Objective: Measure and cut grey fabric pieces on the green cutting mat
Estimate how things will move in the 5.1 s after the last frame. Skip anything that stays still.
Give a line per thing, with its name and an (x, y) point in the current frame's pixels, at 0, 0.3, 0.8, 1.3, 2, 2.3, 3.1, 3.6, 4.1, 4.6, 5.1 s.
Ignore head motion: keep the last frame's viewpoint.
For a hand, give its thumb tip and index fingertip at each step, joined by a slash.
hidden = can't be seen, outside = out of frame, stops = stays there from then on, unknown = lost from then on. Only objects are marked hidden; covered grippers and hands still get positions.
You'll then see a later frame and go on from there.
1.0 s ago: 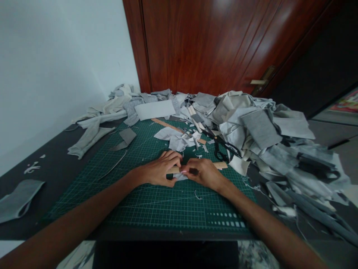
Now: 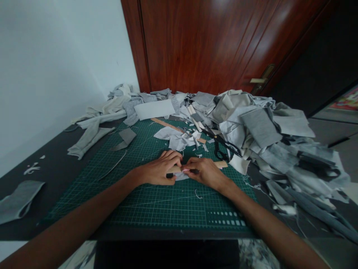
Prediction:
pink tailor's chalk: (185, 170) (199, 157) (200, 162) (209, 163) (221, 165) stops
wooden ruler: (198, 168) (196, 166) (192, 167) (195, 163) (187, 148) stops
small light grey fabric piece: (182, 176) (186, 174) (186, 174) (184, 169) (183, 164) (182, 170) (178, 160) (174, 161) (167, 153) (167, 135) hidden
black tailor's scissors: (219, 142) (219, 142) (219, 142) (219, 142) (219, 142) (221, 141) (217, 142) (225, 143) (227, 135) (201, 152) (211, 143)
left hand: (173, 179)/(180, 170) (173, 177)/(180, 170) (173, 177)/(180, 169) (174, 165)/(183, 159) (174, 167)/(184, 160) (181, 167)/(178, 169) (180, 159)/(180, 150) (174, 160)/(174, 152) (170, 144)/(163, 156) (169, 128)/(166, 134) unknown
right hand: (185, 173)/(181, 172) (198, 158)/(197, 159) (198, 164)/(196, 164) (206, 154)/(204, 144) (217, 143)/(215, 142) (226, 149)/(225, 146) (219, 154)/(224, 147) (227, 153)/(229, 147) (221, 148)/(230, 142) (205, 163)/(184, 170) (215, 165)/(189, 164)

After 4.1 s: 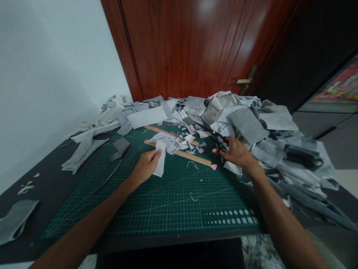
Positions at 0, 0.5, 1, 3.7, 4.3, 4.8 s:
small light grey fabric piece: (160, 159) (157, 143) hidden (178, 115) (191, 125) (193, 127)
black tailor's scissors: (216, 137) (184, 158) (194, 148) (192, 152) (202, 146) (204, 145)
left hand: (163, 151)/(157, 162) (159, 135)/(157, 141) unknown
right hand: (214, 150)/(223, 142) (195, 167)/(177, 175) (205, 167)/(182, 168) (195, 177)/(191, 176) (203, 165)/(192, 169) (203, 163)/(193, 168)

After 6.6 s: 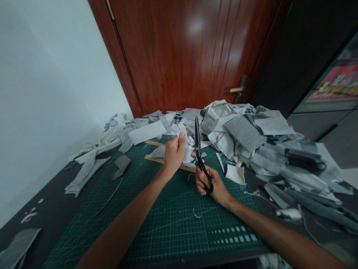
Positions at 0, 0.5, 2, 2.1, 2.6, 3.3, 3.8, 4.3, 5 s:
wooden ruler: (181, 167) (181, 167) (181, 167) (181, 167) (180, 167) (179, 167) (178, 167) (177, 165) (170, 159)
small light grey fabric piece: (185, 148) (182, 161) (178, 180) (178, 180) (178, 180) (173, 180) (169, 169) (167, 166) (160, 160)
black tailor's scissors: (199, 157) (209, 149) (206, 166) (207, 166) (196, 163) stops
left hand: (184, 134)/(189, 137) (181, 150)/(183, 144) (176, 176)/(188, 169) (176, 176)/(188, 169) (175, 176)/(187, 168) (170, 173)/(182, 168) (166, 168)/(171, 157) (165, 165)/(165, 159) (157, 160)/(155, 155)
right hand: (198, 173)/(200, 177) (213, 160)/(212, 152) (220, 161)/(214, 153) (220, 161)/(213, 154) (219, 160)/(213, 153) (199, 180)/(194, 171) (205, 172)/(203, 169) (208, 161)/(206, 158) (249, 133)/(236, 138)

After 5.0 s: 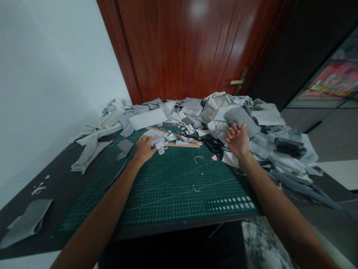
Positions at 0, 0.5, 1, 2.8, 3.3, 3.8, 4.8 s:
small light grey fabric piece: (161, 145) (153, 145) hidden hidden hidden hidden hidden
large grey fabric square: (242, 121) (235, 124) (199, 169) (192, 155) (186, 163) (179, 160) (169, 183)
left hand: (157, 145)/(156, 140) (148, 146)/(154, 135) (170, 155)/(176, 154) (156, 141)/(154, 145) (171, 154)/(168, 154) (148, 136)/(149, 141) (142, 152)/(137, 136)
right hand: (245, 122)/(234, 126) (241, 129)/(235, 134) (202, 147)/(202, 145) (223, 137)/(222, 140) (207, 153)/(204, 153) (210, 145)/(211, 150) (213, 147)/(211, 145)

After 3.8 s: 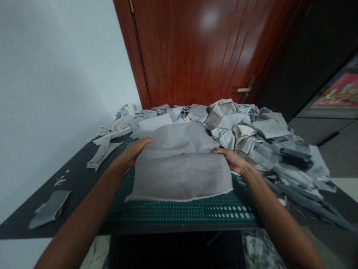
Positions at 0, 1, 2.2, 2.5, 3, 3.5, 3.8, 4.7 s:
black tailor's scissors: (202, 146) (205, 146) (208, 148) (219, 145) (188, 142) (189, 148) (188, 149) (183, 158)
large grey fabric square: (181, 164) (171, 186) (174, 185) (187, 191) (196, 188) (194, 189) stops
left hand: (154, 140)/(154, 144) (148, 154)/(144, 140) (151, 146)/(150, 152) (163, 150)/(163, 154) (168, 148)/(174, 147) (173, 150)/(179, 149) (181, 157)/(182, 161) (164, 146)/(167, 152)
right hand: (211, 152)/(212, 156) (216, 153)/(214, 151) (215, 158)/(216, 155) (223, 154)/(223, 149) (198, 156)/(194, 161) (191, 168)/(197, 164) (191, 167)/(196, 163) (191, 177)/(195, 169)

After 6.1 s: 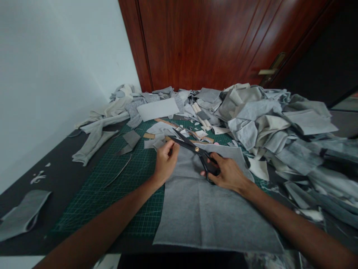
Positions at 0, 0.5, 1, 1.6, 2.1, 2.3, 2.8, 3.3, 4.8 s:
right hand: (205, 172)/(209, 164) (206, 172)/(209, 163) (206, 170)/(208, 163) (205, 170)/(208, 163) (208, 168)/(209, 165) (211, 166)/(211, 163) (208, 170)/(211, 164) (208, 168)/(209, 162) (209, 165)/(209, 157)

